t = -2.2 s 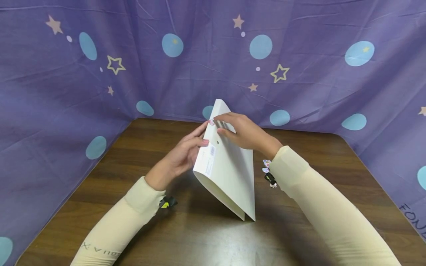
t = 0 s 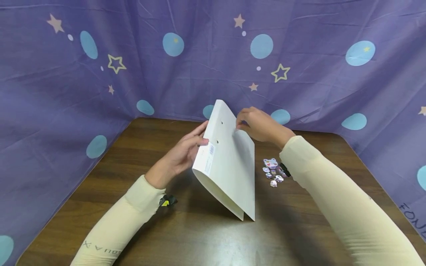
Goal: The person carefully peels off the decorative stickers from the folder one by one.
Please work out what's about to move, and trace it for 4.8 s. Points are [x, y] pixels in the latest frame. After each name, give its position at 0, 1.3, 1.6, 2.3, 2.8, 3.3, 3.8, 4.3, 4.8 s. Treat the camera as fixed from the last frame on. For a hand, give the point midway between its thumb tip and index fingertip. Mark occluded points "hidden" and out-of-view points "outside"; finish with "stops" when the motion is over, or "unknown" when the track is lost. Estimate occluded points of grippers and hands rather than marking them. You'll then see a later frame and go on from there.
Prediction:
white folder: [227, 161] [226, 161] [227, 161] [226, 160] [226, 161] [224, 159] [224, 149] [224, 138] [230, 136]
left hand: [204, 131] [204, 131] [204, 131] [204, 131] [203, 131] [203, 130] [212, 117] [223, 106] [240, 111]
right hand: [232, 128] [266, 161] [267, 160] [247, 152] [235, 148] [227, 146] [227, 134] [227, 118] [234, 113]

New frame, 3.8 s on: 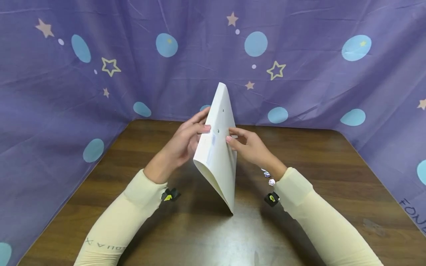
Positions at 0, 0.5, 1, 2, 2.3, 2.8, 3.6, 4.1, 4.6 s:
white folder: [220, 149] [220, 138] [225, 137] [226, 150] [228, 152] [228, 159] [223, 166] stops
left hand: [206, 118] [217, 107] [234, 110] [248, 127] [247, 128] [244, 144] [207, 167] [203, 173] [204, 174]
right hand: [223, 134] [222, 118] [229, 113] [239, 128] [241, 130] [246, 140] [250, 157] [249, 157] [248, 162]

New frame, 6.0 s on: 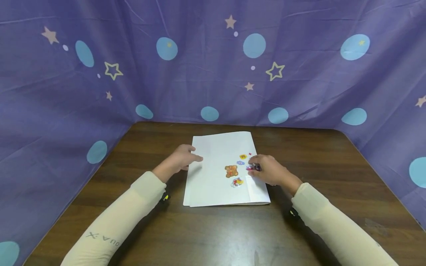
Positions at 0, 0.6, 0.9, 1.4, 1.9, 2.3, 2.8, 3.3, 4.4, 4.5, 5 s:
brown bear sticker: [231, 171] [231, 171] [231, 171] [231, 171] [231, 171] [231, 171] [231, 171] [233, 164] [233, 162] stops
left hand: [193, 154] [190, 152] [193, 150] [194, 149] [194, 146] stops
right hand: [244, 167] [245, 167] [245, 167] [246, 168] [244, 168] [241, 165] [232, 166] [229, 170] [228, 168] [228, 168] [233, 163]

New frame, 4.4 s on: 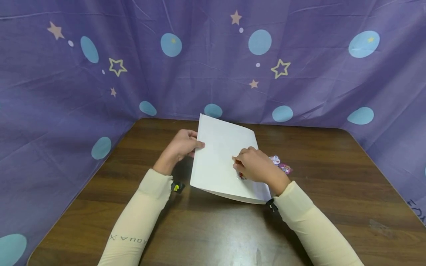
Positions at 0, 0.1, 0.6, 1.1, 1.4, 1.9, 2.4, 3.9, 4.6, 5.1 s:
brown bear sticker: [236, 160] [236, 160] [239, 159] [252, 152] [265, 150] [275, 152] [276, 156] stops
right hand: [231, 165] [231, 166] [237, 161] [252, 155] [262, 153] [274, 156] [279, 164] [241, 173] [240, 177] [239, 179]

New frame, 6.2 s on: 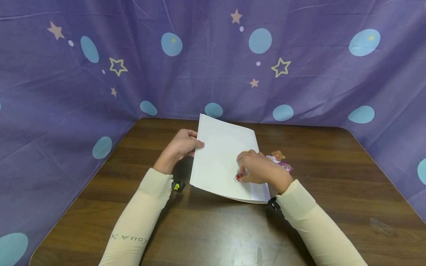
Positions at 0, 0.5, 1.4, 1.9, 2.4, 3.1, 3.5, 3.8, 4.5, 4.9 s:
red and yellow cartoon sticker: [239, 177] [239, 177] [239, 177] [239, 177] [239, 177] [236, 177] [235, 178] [235, 179] [238, 167] [239, 160]

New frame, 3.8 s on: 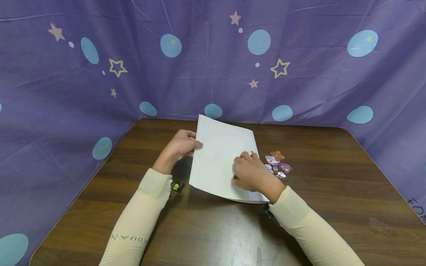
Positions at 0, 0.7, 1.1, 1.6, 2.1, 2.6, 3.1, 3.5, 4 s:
red and yellow cartoon sticker: [235, 178] [237, 166] [238, 159] [248, 156] [266, 155] [275, 153] [275, 155] hidden hidden
right hand: [232, 180] [238, 175] [241, 174] [245, 167] [262, 156] [274, 156] [276, 160] [266, 160] [255, 163]

